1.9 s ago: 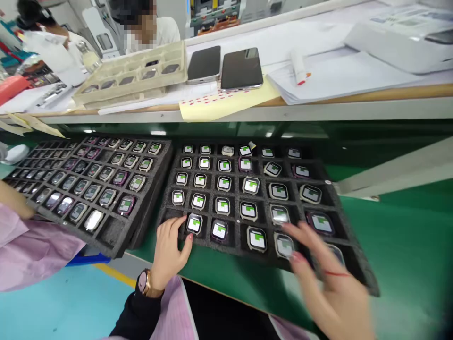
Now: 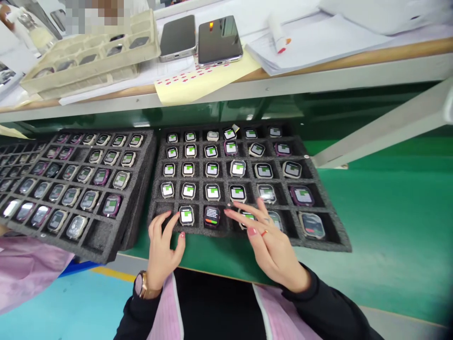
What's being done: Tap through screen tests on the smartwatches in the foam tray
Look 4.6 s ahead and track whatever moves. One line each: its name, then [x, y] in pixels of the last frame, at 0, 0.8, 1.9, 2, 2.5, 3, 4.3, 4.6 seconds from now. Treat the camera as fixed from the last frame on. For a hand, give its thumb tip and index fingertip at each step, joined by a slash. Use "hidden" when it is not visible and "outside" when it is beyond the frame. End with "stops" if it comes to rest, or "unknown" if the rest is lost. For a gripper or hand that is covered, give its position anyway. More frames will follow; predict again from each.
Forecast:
right hand: [248, 228]/[227, 211] [274, 235]/[253, 217] [223, 231]/[205, 221] [223, 229]/[205, 219] [225, 228]/[206, 216] [312, 239]/[286, 220] [383, 249]/[355, 222] [387, 240]/[354, 215]

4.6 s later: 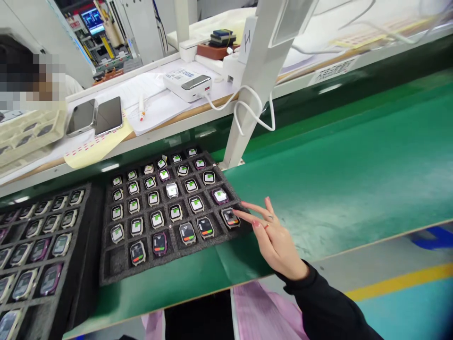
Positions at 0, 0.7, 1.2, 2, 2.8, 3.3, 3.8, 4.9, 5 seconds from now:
right hand: [252, 221]/[231, 210] [223, 204]/[208, 196] [193, 214]/[185, 213] [174, 212]/[170, 212] [170, 223]/[160, 216] [174, 221]/[167, 215] [166, 222]/[159, 215] [121, 244]/[118, 240] [115, 247]/[112, 242]

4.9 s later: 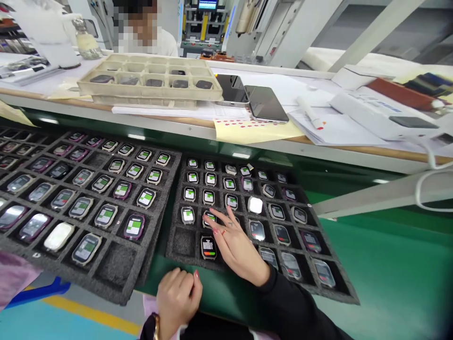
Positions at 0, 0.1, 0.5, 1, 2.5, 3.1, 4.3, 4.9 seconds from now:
black foam tray of smartwatches: [248, 215] [248, 215] [248, 215] [248, 215] [283, 260] [280, 264] [284, 260] [289, 261]
left hand: [193, 270]/[192, 293] [192, 271]/[192, 292] [191, 272]/[192, 293] [179, 277]/[186, 278] [186, 255]/[181, 234] [189, 250]/[190, 232] [182, 237]/[176, 224] [185, 234]/[176, 223]
right hand: [214, 229]/[200, 219] [209, 229]/[196, 219] [196, 227]/[185, 216] [294, 236]/[277, 231] [306, 251]/[279, 241] [236, 253]/[216, 240] [305, 263]/[280, 243] [334, 267]/[306, 243]

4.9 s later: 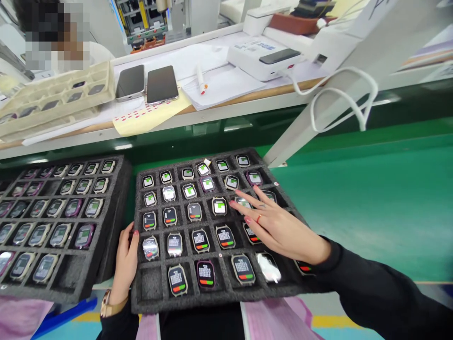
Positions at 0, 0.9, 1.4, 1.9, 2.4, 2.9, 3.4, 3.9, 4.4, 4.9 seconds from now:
silver smartwatch with loose battery: [220, 206] [220, 206] [220, 206] [221, 209] [222, 213] stops
right hand: [246, 217]/[228, 204] [264, 214]/[243, 203] [246, 201]/[232, 198] [237, 202]/[225, 202] [237, 217]/[232, 218] [234, 219]/[227, 223] [236, 223]/[228, 227] [236, 223]/[228, 227] [235, 221]/[227, 224] [234, 218]/[225, 220]

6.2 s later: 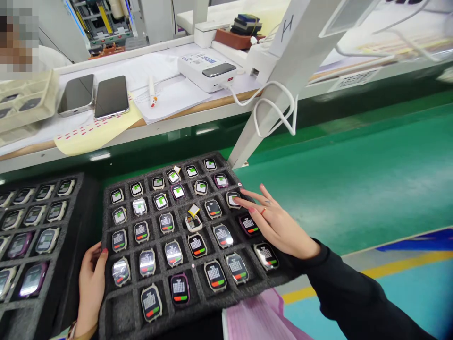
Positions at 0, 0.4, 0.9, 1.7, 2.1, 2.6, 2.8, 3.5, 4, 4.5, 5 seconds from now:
black foam tray of smartwatches: [188, 234] [187, 234] [188, 234] [189, 235] [188, 236] [188, 235] [187, 235] [187, 235] [188, 235] [184, 237] [180, 240]
right hand: [249, 209]/[230, 201] [246, 199]/[228, 193] [224, 186]/[212, 184] [197, 197]/[186, 195] [201, 193]/[191, 190] [194, 195]/[185, 193] [182, 202]/[171, 199] [201, 196]/[190, 192] [199, 195]/[188, 190] [162, 215]/[153, 213] [151, 215]/[143, 212]

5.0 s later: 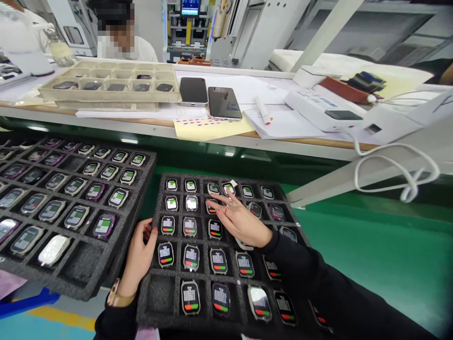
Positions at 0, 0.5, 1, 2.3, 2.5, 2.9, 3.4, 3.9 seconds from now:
black foam tray of smartwatches: [234, 246] [228, 245] [225, 246] [222, 249] [223, 248] [226, 247] [230, 247] [233, 245]
right hand: [217, 210]/[203, 205] [194, 213]/[183, 209] [175, 213]/[165, 210] [190, 191]/[182, 189] [192, 191]/[184, 188] [212, 190]/[203, 188] [220, 187]/[208, 187] [239, 185]/[225, 184]

